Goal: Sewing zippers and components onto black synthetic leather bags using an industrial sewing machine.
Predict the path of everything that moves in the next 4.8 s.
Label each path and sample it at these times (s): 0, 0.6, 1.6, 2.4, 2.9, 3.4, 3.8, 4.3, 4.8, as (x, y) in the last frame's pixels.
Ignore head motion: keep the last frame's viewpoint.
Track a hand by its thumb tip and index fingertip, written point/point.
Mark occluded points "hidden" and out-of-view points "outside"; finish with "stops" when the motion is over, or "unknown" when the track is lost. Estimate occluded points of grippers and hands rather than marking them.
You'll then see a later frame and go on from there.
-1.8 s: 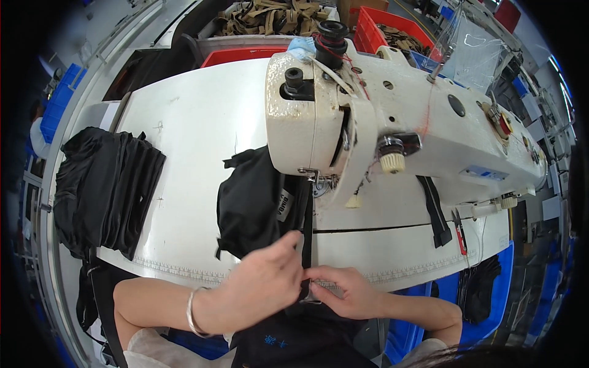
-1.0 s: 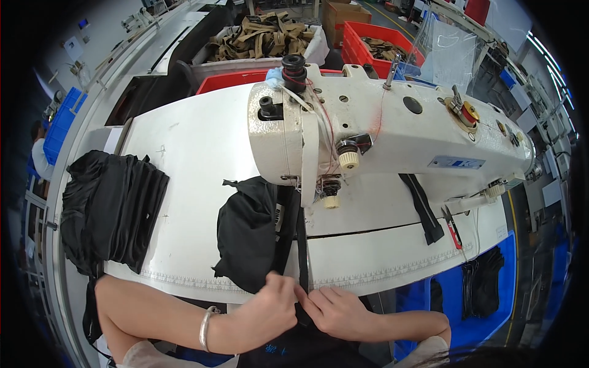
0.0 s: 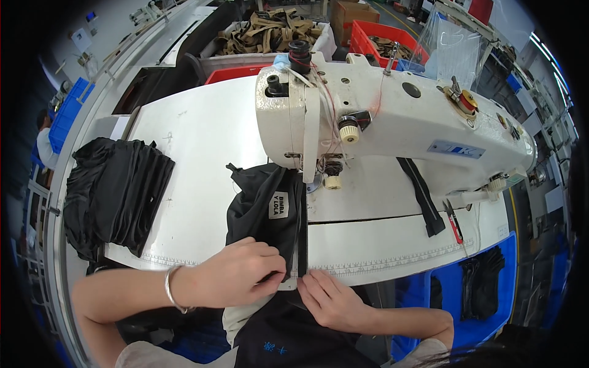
black fabric bag with logo label: (263, 216) (251, 206) (266, 220) (268, 225) (267, 226) (242, 213) (255, 216) (272, 220) (288, 224)
black zipper strip: (303, 235) (303, 234) (306, 239) (304, 237) (304, 238) (300, 253) (343, 272) (341, 262) (338, 253)
left hand: (284, 277)/(273, 274) (227, 219)/(228, 213) (280, 288)/(293, 271) (288, 287)/(298, 274) (288, 288)/(299, 273) (285, 236)/(298, 219) (276, 232)/(286, 219) (274, 239)/(283, 230) (275, 225)/(290, 213)
right hand: (313, 301)/(306, 283) (317, 301)/(308, 282) (318, 303)/(312, 288) (317, 307)/(313, 291) (321, 307)/(311, 291) (319, 257)/(313, 244) (310, 233)/(303, 214) (312, 236)/(312, 226) (324, 218)/(318, 201)

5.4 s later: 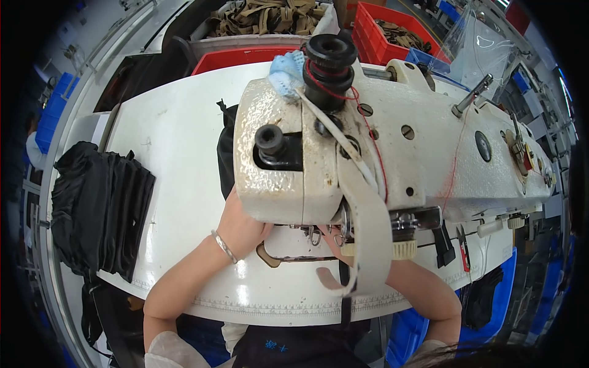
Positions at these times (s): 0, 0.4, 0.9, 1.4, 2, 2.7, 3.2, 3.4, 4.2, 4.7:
black fabric bag with logo label: (226, 152) (222, 263) (203, 245) (193, 238) (206, 193) (216, 198) (207, 220) (209, 229) (210, 215) (215, 215)
black zipper strip: (346, 290) (286, 328) (286, 288) (289, 288) (303, 274) (306, 260) (307, 316) (307, 316) (307, 316) (306, 259)
left hand: (274, 213)/(285, 203) (268, 288)/(281, 275) (264, 275)/(254, 241) (274, 240)/(279, 223) (298, 194)/(306, 172) (198, 264)/(200, 247) (185, 209)/(185, 182) (195, 192)/(196, 169) (249, 249)/(253, 228) (280, 238)/(284, 220)
right hand: (331, 236)/(323, 228) (302, 328)/(285, 311) (283, 240)/(275, 240) (301, 279)/(291, 268) (331, 243)/(310, 234) (310, 307)/(289, 293) (244, 227)/(239, 213) (258, 254)/(252, 244) (279, 255)/(274, 238) (308, 325)/(282, 298)

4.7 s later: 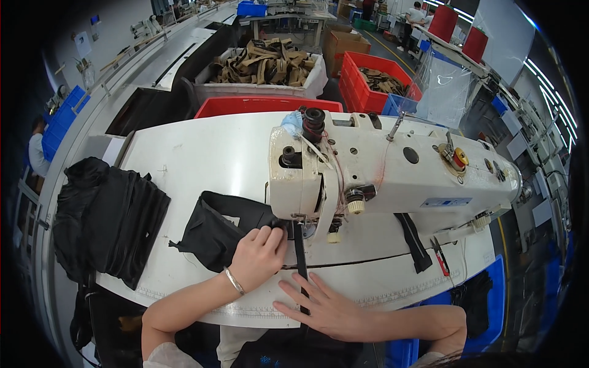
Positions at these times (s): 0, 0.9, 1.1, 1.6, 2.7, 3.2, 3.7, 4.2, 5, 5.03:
black fabric bag with logo label: (225, 230) (203, 227) (203, 226) (193, 228) (180, 235) (179, 236) (183, 239) (196, 243) stops
black zipper strip: (301, 262) (300, 290) (300, 292) (299, 296) hidden hidden hidden (298, 288) (301, 278) (301, 278)
left hand: (278, 251)/(281, 236) (271, 270)/(279, 257) (268, 265)/(276, 253) (265, 272)/(273, 259) (268, 274)/(277, 260) (270, 271)/(278, 258) (273, 269)/(281, 256) (279, 267)/(286, 257) (281, 276)/(288, 262) (281, 276)/(288, 262)
right hand: (303, 332)/(279, 304) (305, 291)/(297, 279) (306, 285)/(301, 276) (304, 277)/(295, 268) (305, 280)/(307, 272) (300, 277)/(302, 269) (302, 279)/(304, 270) (303, 286)/(295, 269) (308, 279)/(302, 270) (308, 279)/(302, 270)

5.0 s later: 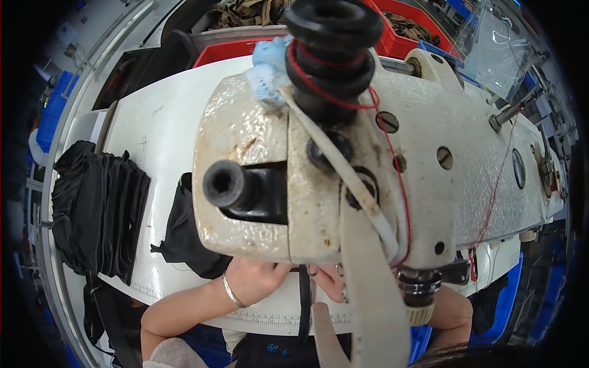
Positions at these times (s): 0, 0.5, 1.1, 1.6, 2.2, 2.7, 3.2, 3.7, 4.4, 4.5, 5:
black fabric bag with logo label: (186, 235) (190, 206) (198, 203) (207, 208) (208, 203) (209, 203) (208, 224) (203, 257) (206, 208) (219, 226) (272, 266)
black zipper strip: (305, 296) (301, 287) (302, 290) (302, 289) (302, 282) (300, 280) (302, 283) (304, 298) (301, 271) (304, 265) (307, 272)
left hand: (285, 269)/(294, 253) (279, 251)/(294, 237) (277, 250)/(295, 236) (283, 255)/(297, 239) (284, 240)/(295, 226) (279, 250)/(289, 233) (271, 260)/(289, 244) (287, 278)/(302, 263) (283, 247)/(288, 240) (277, 279)/(281, 271) (278, 327)/(287, 320)
right hand: (317, 278)/(310, 268) (310, 275)/(304, 251) (316, 263)/(311, 260) (329, 250)/(325, 244) (340, 243)/(335, 239) (328, 264)/(313, 243) (329, 276)/(313, 264) (322, 283)/(311, 274) (317, 273)/(311, 259) (321, 292)/(311, 280) (322, 319)/(314, 309)

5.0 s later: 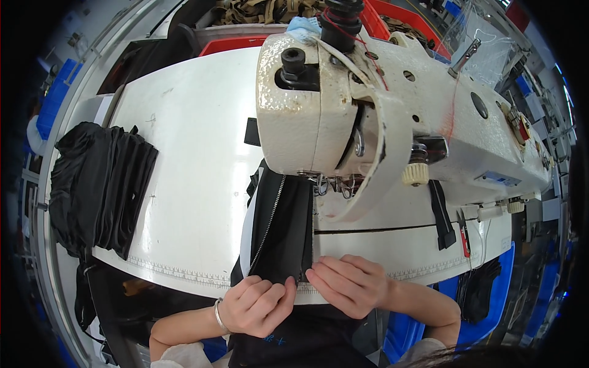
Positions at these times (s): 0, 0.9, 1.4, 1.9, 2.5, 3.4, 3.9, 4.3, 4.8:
black fabric bag with logo label: (274, 230) (264, 229) (265, 231) hidden hidden hidden hidden (231, 216) (225, 123)
left hand: (278, 295)/(288, 284) (286, 289)/(298, 274) (287, 291)/(303, 272) (283, 235)/(296, 221) (276, 241)/(294, 228) (275, 242)/(291, 229) (274, 245)/(289, 233) (284, 231)/(300, 220) (281, 208)/(293, 194)
right hand: (323, 284)/(315, 272) (326, 290)/(320, 277) (330, 294)/(322, 280) (319, 236)/(318, 230) (321, 242)/(316, 229) (320, 239)/(314, 225) (320, 241)/(314, 228) (310, 229)/(308, 212) (327, 232)/(317, 218)

